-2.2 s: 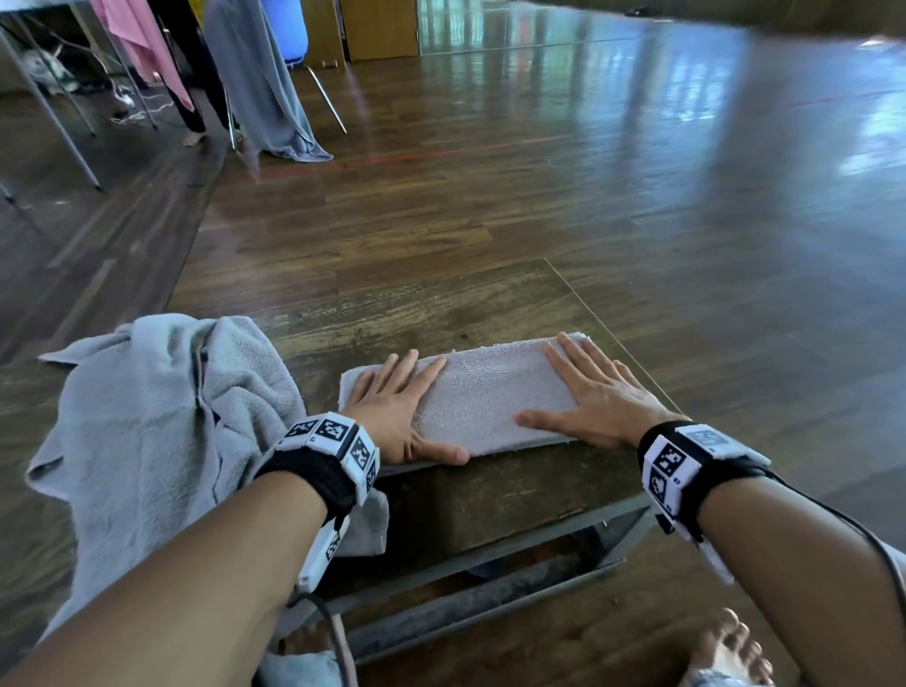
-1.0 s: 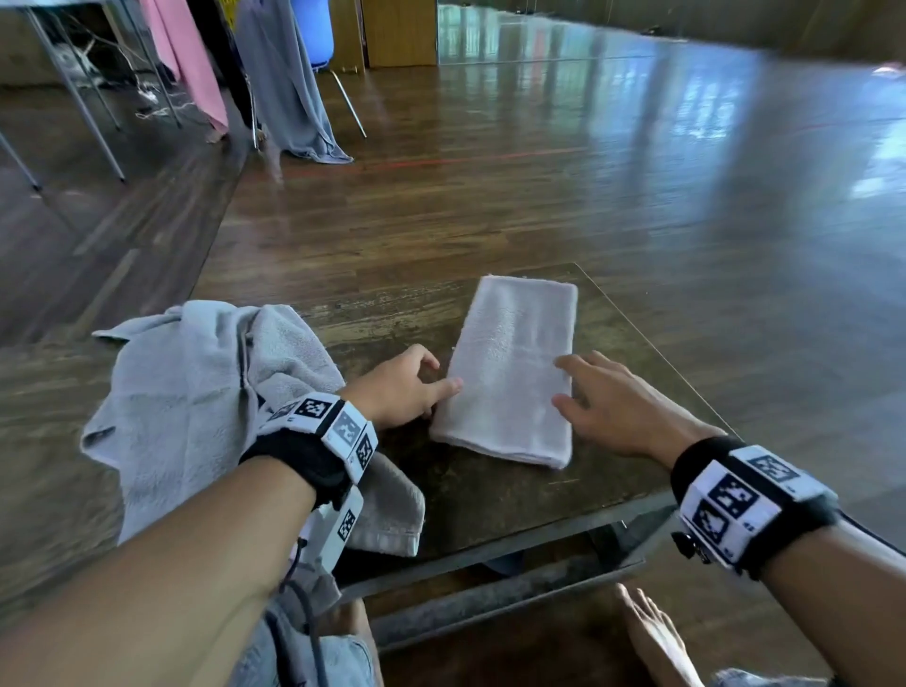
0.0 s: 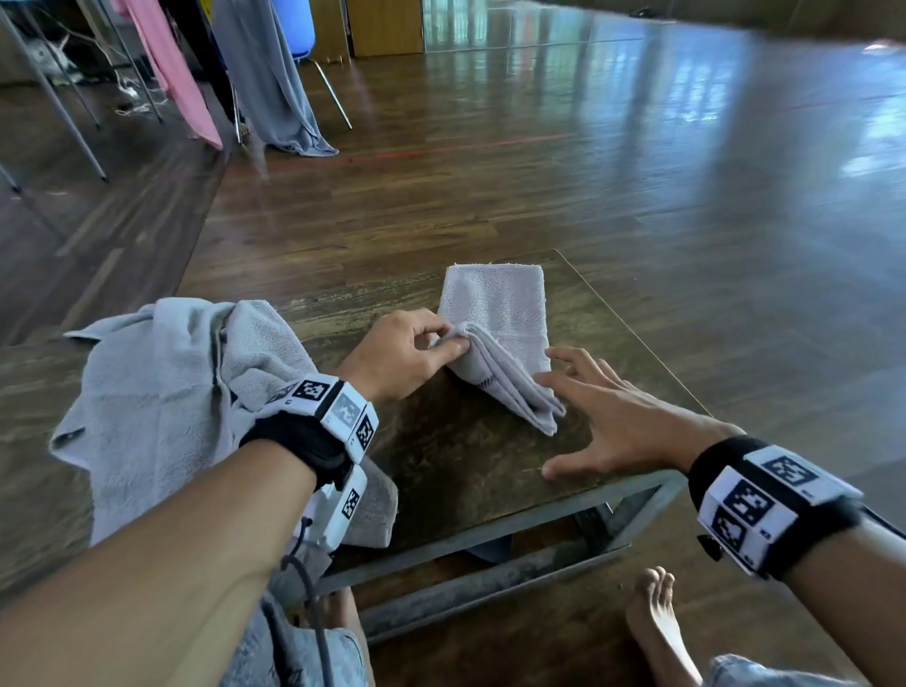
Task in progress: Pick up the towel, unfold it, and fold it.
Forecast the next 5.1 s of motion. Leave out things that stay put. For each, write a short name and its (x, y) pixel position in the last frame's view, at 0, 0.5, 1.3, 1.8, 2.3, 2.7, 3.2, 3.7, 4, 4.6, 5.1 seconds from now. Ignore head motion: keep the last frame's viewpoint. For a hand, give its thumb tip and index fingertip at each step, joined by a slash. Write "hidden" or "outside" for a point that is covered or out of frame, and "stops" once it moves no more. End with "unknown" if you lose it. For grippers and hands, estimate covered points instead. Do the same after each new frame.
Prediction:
light gray towel with checkered stripe: (498, 340) (498, 366) (508, 367) (506, 365) (498, 375) (494, 365) (495, 362) (497, 363) (503, 368) (506, 384) (512, 386)
left hand: (468, 342)/(460, 352) (456, 331)/(429, 367) (465, 318)/(450, 341) (468, 313)/(461, 294) (528, 350)/(520, 340) (565, 401)/(534, 354) (566, 369)/(573, 356) (573, 382)/(539, 332) (512, 351)/(506, 308) (513, 398)/(470, 329) (534, 403)/(470, 331)
right hand: (542, 476)/(526, 382) (551, 371)/(547, 383) (556, 335)/(571, 357) (550, 337)/(554, 342) (567, 362)/(572, 376) (564, 378)/(557, 377) (581, 382)/(556, 382) (557, 353)/(556, 368) (551, 380)/(567, 386) (491, 381)/(514, 339) (534, 370)/(552, 335)

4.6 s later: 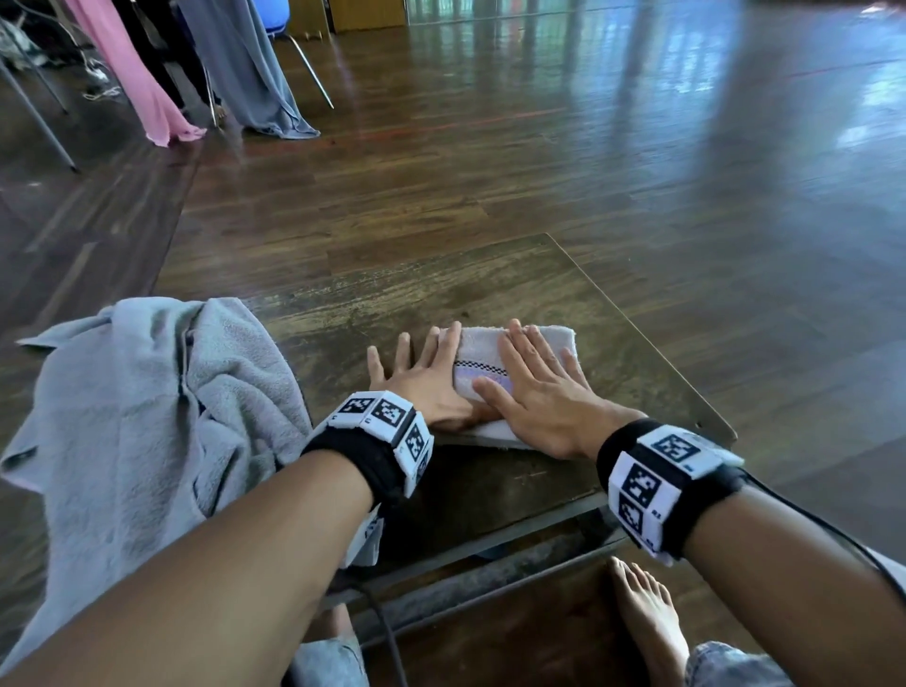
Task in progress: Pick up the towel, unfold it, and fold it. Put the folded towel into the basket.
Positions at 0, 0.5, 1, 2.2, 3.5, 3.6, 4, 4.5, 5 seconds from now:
light gray towel with checkered stripe: (495, 382) (502, 384) (505, 381) outside outside outside outside outside hidden
light gray towel with checkered stripe: (127, 422) (127, 422) (127, 422) (127, 422) (127, 422) (127, 422) (127, 422) (127, 422) (157, 461)
left hand: (504, 398)/(456, 324) (525, 404)/(457, 325) (486, 337)/(450, 364) unknown
right hand: (479, 381)/(504, 332) (525, 367)/(544, 328) (518, 368)/(542, 325) outside outside outside outside unknown

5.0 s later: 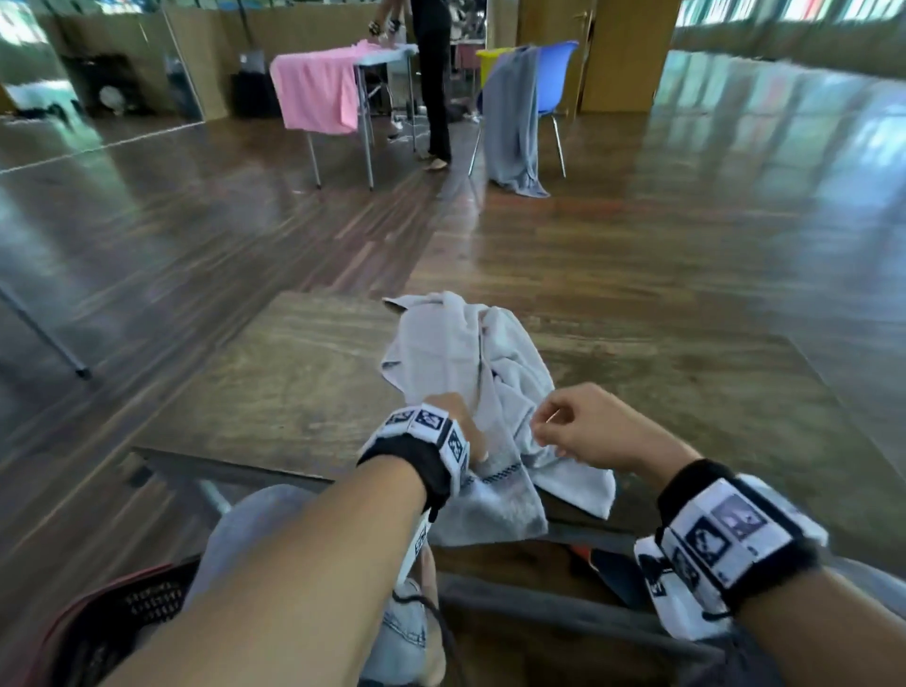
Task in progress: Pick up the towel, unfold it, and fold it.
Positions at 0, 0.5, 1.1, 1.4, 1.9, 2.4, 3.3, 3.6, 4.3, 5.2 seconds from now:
light gray towel with checkered stripe: (460, 397) (481, 367) (649, 274) (772, 311) (873, 416) (857, 418) (787, 415) (757, 494) (699, 348) (662, 319)
left hand: (475, 459)/(455, 435) (489, 315)/(492, 331) (614, 273)/(608, 282) (797, 220)/(825, 163) outside (864, 369)/(822, 306) (684, 307)/(684, 303) (699, 426)/(679, 415) (706, 300)/(672, 305) (606, 313)/(593, 312)
right hand: (535, 428)/(536, 438) (473, 390)/(501, 368) (727, 205)/(723, 220) (892, 282)/(902, 251) outside outside outside outside (768, 309)/(738, 307) (763, 325)/(754, 330)

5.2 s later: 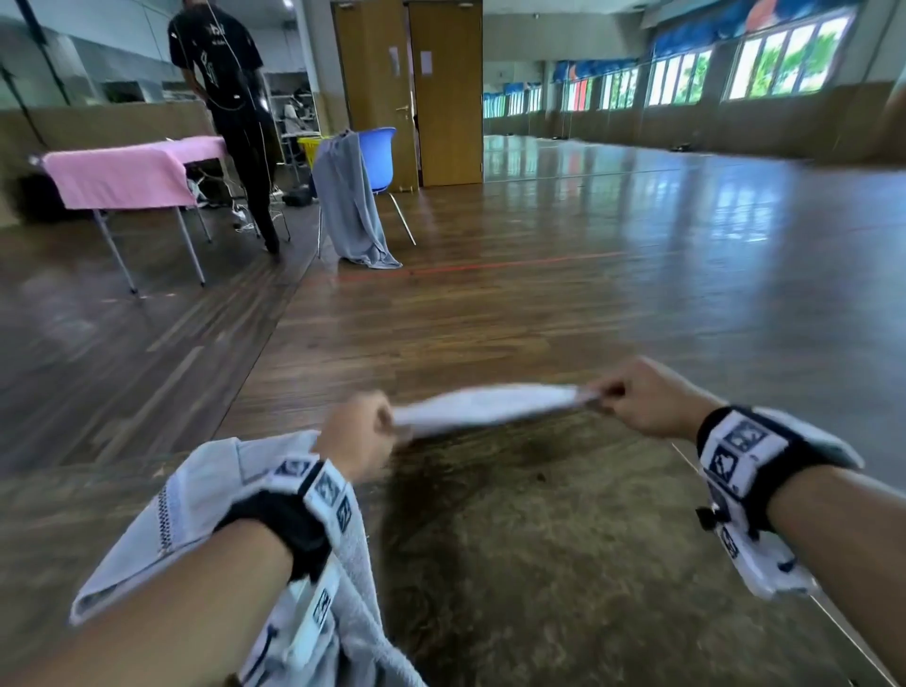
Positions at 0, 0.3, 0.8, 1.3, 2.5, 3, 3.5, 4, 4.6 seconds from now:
light gray towel with checkered stripe: (488, 407) (476, 468) (497, 503) outside (536, 560) (548, 588) (552, 585) (537, 582) (547, 584)
left hand: (410, 425)/(390, 430) (380, 525)/(365, 529) (371, 535)/(330, 545) outside (454, 426)/(448, 421) (585, 485)/(570, 475) (583, 477)/(578, 475) (548, 466)/(544, 463) (561, 473)/(545, 467)
right hand: (586, 400)/(579, 406) (591, 516)/(574, 508) (675, 524)/(670, 523) (780, 683)/outside (605, 450)/(604, 447) (569, 483)/(576, 474) (596, 468)/(594, 425) (562, 469)/(553, 461) (563, 473)/(560, 473)

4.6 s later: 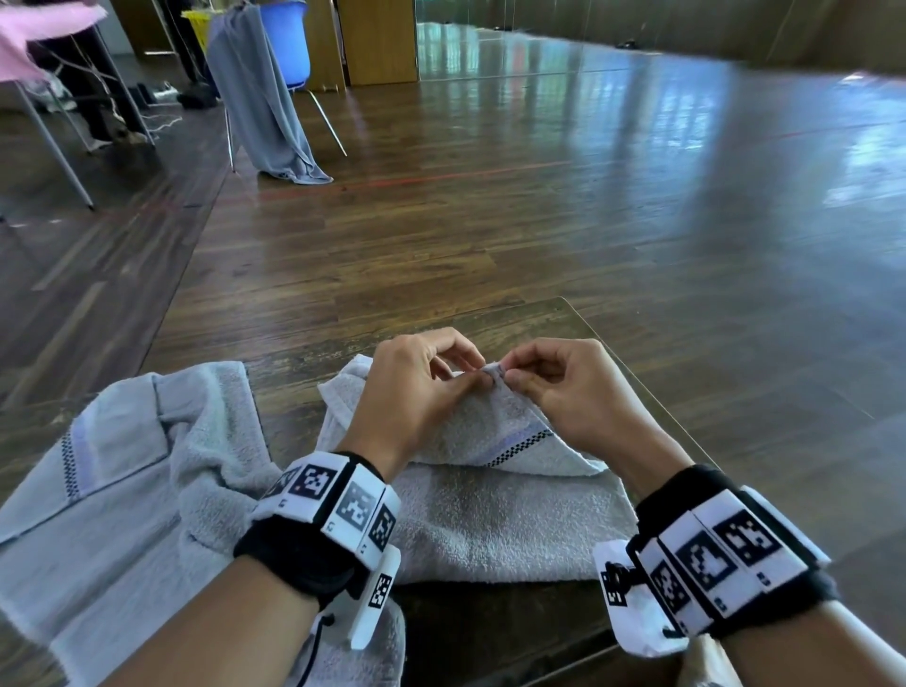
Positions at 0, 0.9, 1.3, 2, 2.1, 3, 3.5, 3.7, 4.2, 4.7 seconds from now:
left hand: (500, 377)/(485, 372) (494, 369)/(490, 365) (506, 381)/(485, 385) (495, 403)/(488, 396) (492, 404)/(484, 405) (415, 440)/(401, 421) (395, 457)/(393, 451) (368, 398)/(377, 402) (362, 392)/(374, 402) (372, 457)/(377, 442)
right hand: (503, 378)/(500, 377) (501, 372)/(493, 367) (493, 373)/(494, 373) (509, 365)/(510, 368) (517, 362)/(519, 366) (621, 363)/(615, 370) (620, 370)/(617, 377) (623, 366)/(621, 373) (624, 372)/(621, 379) (614, 410)/(615, 419)

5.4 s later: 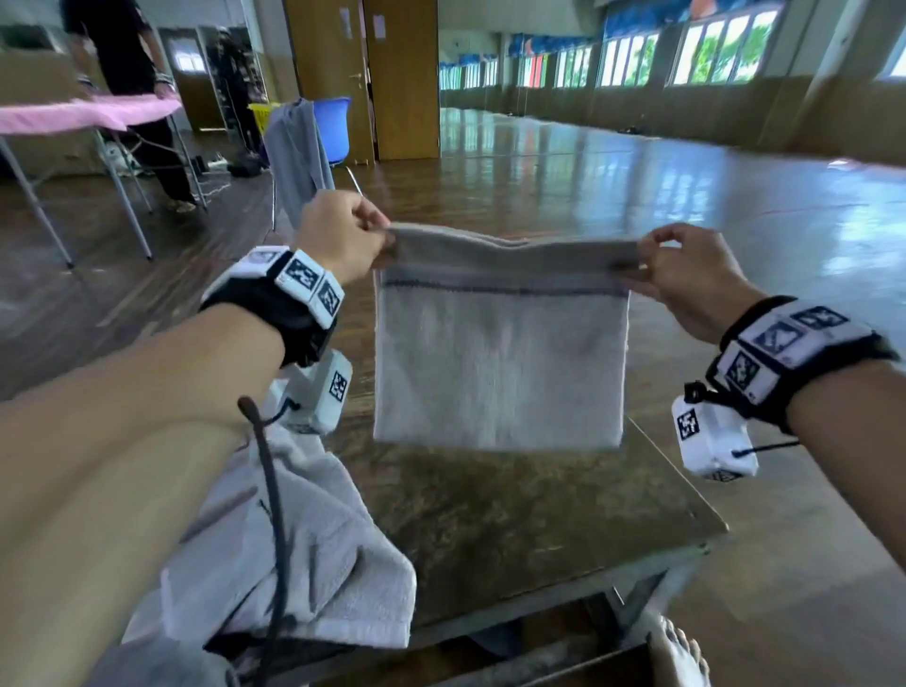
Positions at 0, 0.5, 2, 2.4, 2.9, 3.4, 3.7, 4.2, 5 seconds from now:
light gray towel with checkered stripe: (501, 340) (517, 421) (496, 402) (485, 413) (487, 412) (484, 413) (487, 457) (496, 464) (496, 464)
left hand: (391, 237)/(387, 232) (388, 432)/(386, 424) (392, 368)/(400, 359) (383, 456)/(381, 428) (385, 419)/(368, 436) (430, 434)/(426, 427) (459, 438)/(443, 451) (503, 485)/(485, 427) (476, 513)/(453, 422)
right hand: (635, 254)/(638, 247) (658, 406)/(662, 421) (608, 367)/(609, 362) (601, 447)/(591, 433) (599, 431)/(617, 445) (541, 446)/(532, 432) (524, 442)/(549, 462) (494, 469)/(483, 434) (525, 490)/(542, 416)

